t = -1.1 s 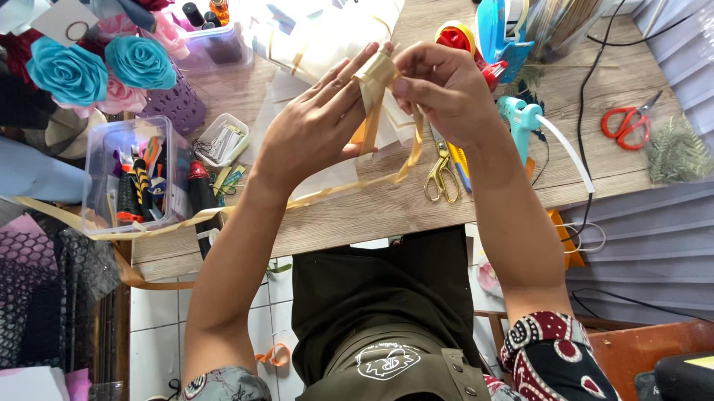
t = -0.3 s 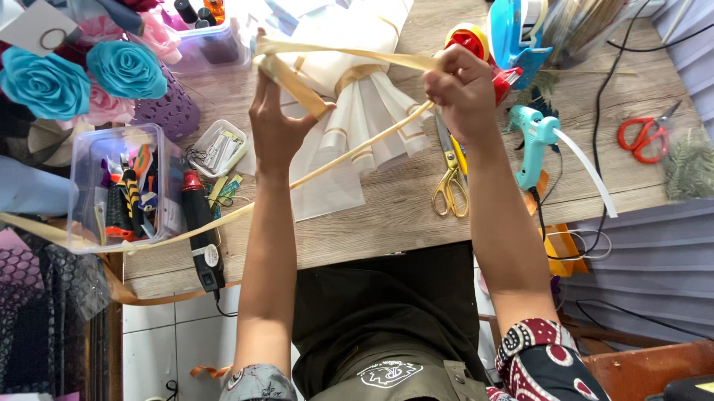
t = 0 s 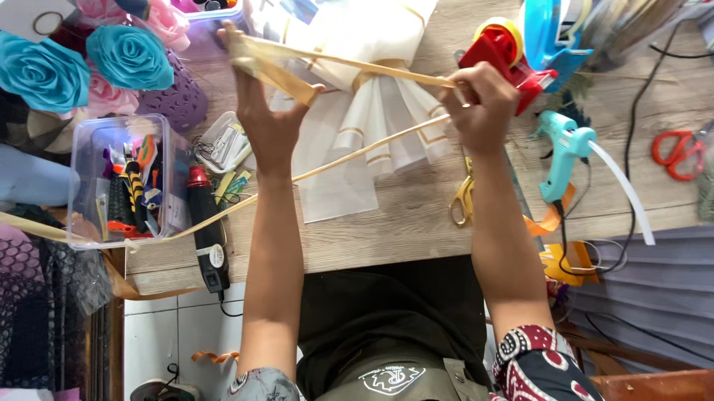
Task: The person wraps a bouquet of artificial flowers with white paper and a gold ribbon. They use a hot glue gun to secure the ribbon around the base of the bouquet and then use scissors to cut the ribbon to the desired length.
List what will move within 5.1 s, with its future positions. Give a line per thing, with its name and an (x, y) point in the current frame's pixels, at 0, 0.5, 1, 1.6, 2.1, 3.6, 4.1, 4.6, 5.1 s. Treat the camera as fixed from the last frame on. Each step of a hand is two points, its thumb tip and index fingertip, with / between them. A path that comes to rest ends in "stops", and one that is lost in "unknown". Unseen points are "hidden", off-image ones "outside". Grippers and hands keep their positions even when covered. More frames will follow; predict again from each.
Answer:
gold satin ribbon: (279, 71) (230, 83) (315, 94) (370, 138) (379, 149) (329, 140) (339, 147) stops
gold-handled scissors: (465, 189) (465, 189) (465, 189) (465, 189) (470, 175) (433, 222) (437, 213) (436, 210) (439, 216)
left hand: (322, 84)/(250, 49) (252, 79)/(209, 65) (322, 110)/(284, 66) (398, 127)/(390, 135) (416, 134)/(404, 134) (363, 166)/(343, 157) (377, 172)/(357, 166) stops
right hand: (447, 76)/(449, 83) (527, 52)/(526, 68) (442, 125)/(438, 123) (412, 104)/(413, 86) (460, 202)/(480, 205) (482, 245)/(465, 271) (477, 244)/(471, 266) (456, 245)/(474, 260) (477, 256)/(482, 269)

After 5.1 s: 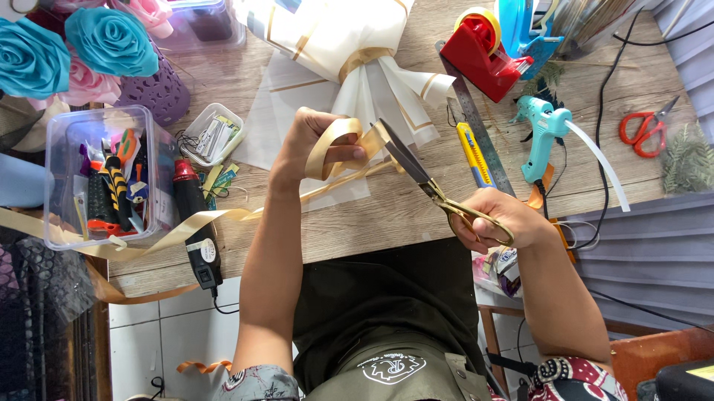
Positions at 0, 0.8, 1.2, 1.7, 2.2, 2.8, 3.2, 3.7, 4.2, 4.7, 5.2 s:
gold satin ribbon: (331, 136) (332, 137) (338, 141) (336, 140) (336, 141) (327, 113) (350, 138) (344, 143) (348, 148) (350, 155) (355, 159)
left hand: (372, 157)/(349, 154) (373, 162)/(352, 156) (377, 166)/(357, 161) (376, 167)/(356, 161) (376, 167)/(357, 160) (365, 139)/(349, 119) (389, 151)/(378, 137) (386, 157)/(370, 152) (390, 164)/(375, 158) (397, 170)/(379, 166) (399, 176)/(388, 166)
right hand: (474, 227)/(477, 243) (473, 232)/(478, 245) (469, 228)/(477, 241) (468, 227)/(479, 241) (468, 227)/(481, 241) (459, 231)/(482, 246) (454, 227)/(475, 241) (473, 226)/(471, 241) stops

